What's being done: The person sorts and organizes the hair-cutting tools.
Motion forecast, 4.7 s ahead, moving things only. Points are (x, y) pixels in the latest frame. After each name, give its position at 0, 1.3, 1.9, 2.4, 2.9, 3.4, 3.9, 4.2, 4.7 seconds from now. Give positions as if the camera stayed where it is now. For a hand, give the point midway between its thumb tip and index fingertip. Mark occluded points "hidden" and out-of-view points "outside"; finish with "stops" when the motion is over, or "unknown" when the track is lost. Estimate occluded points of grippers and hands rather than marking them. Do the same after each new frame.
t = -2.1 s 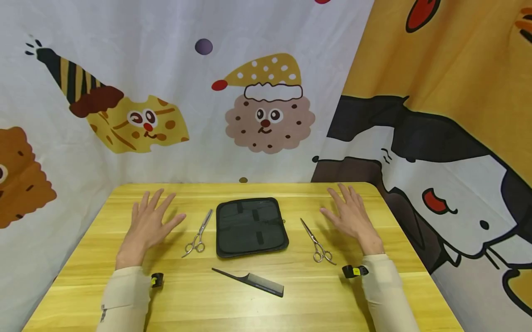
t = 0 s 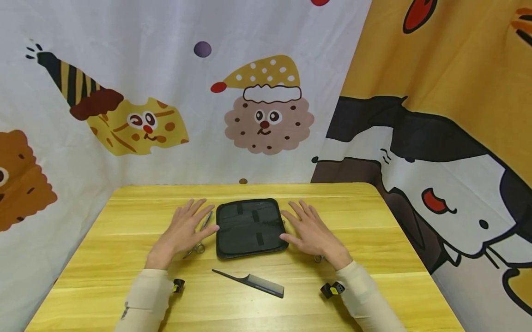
silver hair scissors: (315, 243) (315, 243) (315, 243) (316, 243) (314, 237) (316, 238) (319, 237) (319, 235) (322, 231)
left hand: (216, 217) (232, 242) stops
right hand: (283, 224) (285, 229) (304, 225) (312, 237) (317, 240) (319, 242) (323, 241) (319, 239) (320, 231)

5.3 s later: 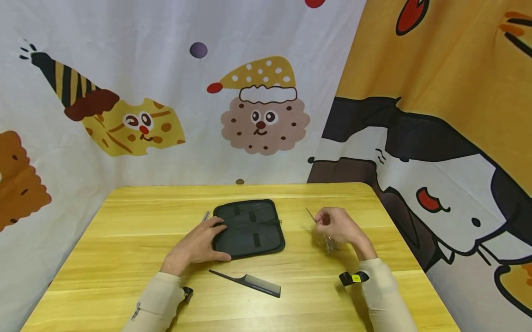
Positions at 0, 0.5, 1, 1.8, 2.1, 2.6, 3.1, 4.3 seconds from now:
silver hair scissors: (321, 228) (320, 225) (315, 219) (299, 210) (284, 211) (271, 219) (267, 217) (252, 225)
right hand: (319, 225) (319, 220) (316, 215) (301, 203) (286, 206) (273, 214) (273, 210) (261, 222)

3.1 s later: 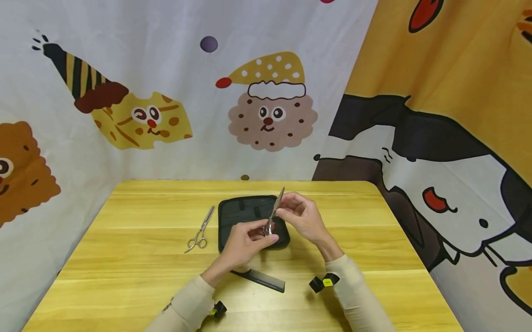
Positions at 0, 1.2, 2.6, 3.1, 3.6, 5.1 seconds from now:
silver hair scissors: (274, 213) (259, 221) (261, 222) (266, 216) (267, 211) (262, 224)
left hand: (277, 230) (249, 228) (252, 227) (256, 219) (254, 214) (254, 218)
right hand: (280, 207) (267, 218) (268, 223) (272, 219) (274, 217) (267, 233)

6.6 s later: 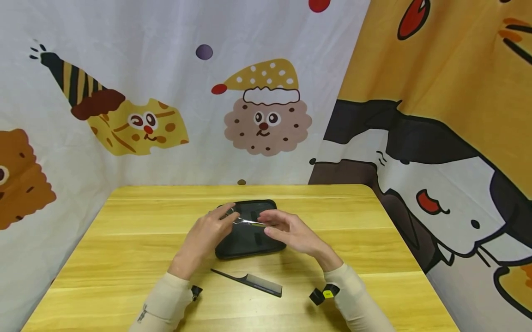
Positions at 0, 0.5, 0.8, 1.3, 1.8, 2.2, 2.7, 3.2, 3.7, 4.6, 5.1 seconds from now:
silver hair scissors: (245, 221) (235, 215) (227, 212) (223, 211) (219, 212) (214, 213) (211, 215) (210, 216) (210, 215) (216, 213) (225, 214)
left hand: (236, 220) (223, 215) (217, 212) (212, 212) (209, 213) (204, 215) (201, 217) (199, 219) (201, 219) (210, 219) (217, 218)
right hand: (263, 223) (262, 224) (264, 225) (268, 230) (271, 235) (271, 243) stops

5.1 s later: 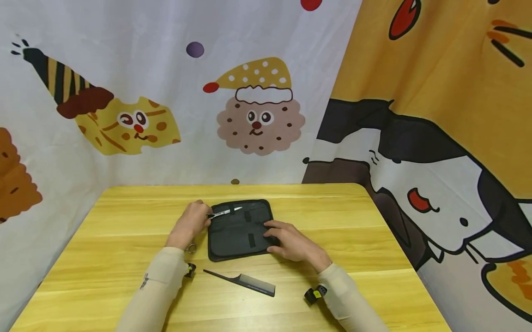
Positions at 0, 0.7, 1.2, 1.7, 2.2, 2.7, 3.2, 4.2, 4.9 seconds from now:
silver hair scissors: (218, 214) (226, 210) (231, 209) (234, 208) stops
left hand: (210, 218) (220, 213) (225, 213) (228, 213) (231, 211) (233, 210) (234, 209) (194, 222) (195, 241)

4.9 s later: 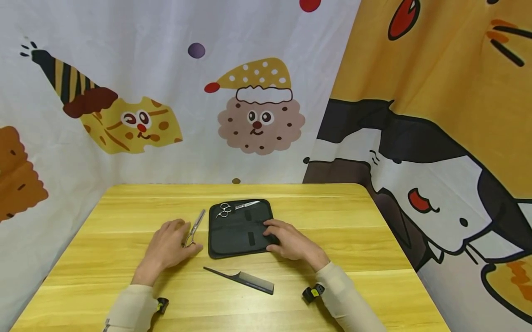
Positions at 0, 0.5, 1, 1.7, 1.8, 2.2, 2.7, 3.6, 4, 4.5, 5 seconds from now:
silver thinning scissors: (193, 232) (192, 232) (193, 233) (192, 235) (192, 235) (191, 233) (186, 233) (205, 209) (221, 202) (238, 199) (251, 201)
left hand: (196, 238) (192, 246) (191, 247) (190, 249) (190, 249) (187, 249) (182, 252) (207, 219) (222, 213) (240, 211) (252, 217)

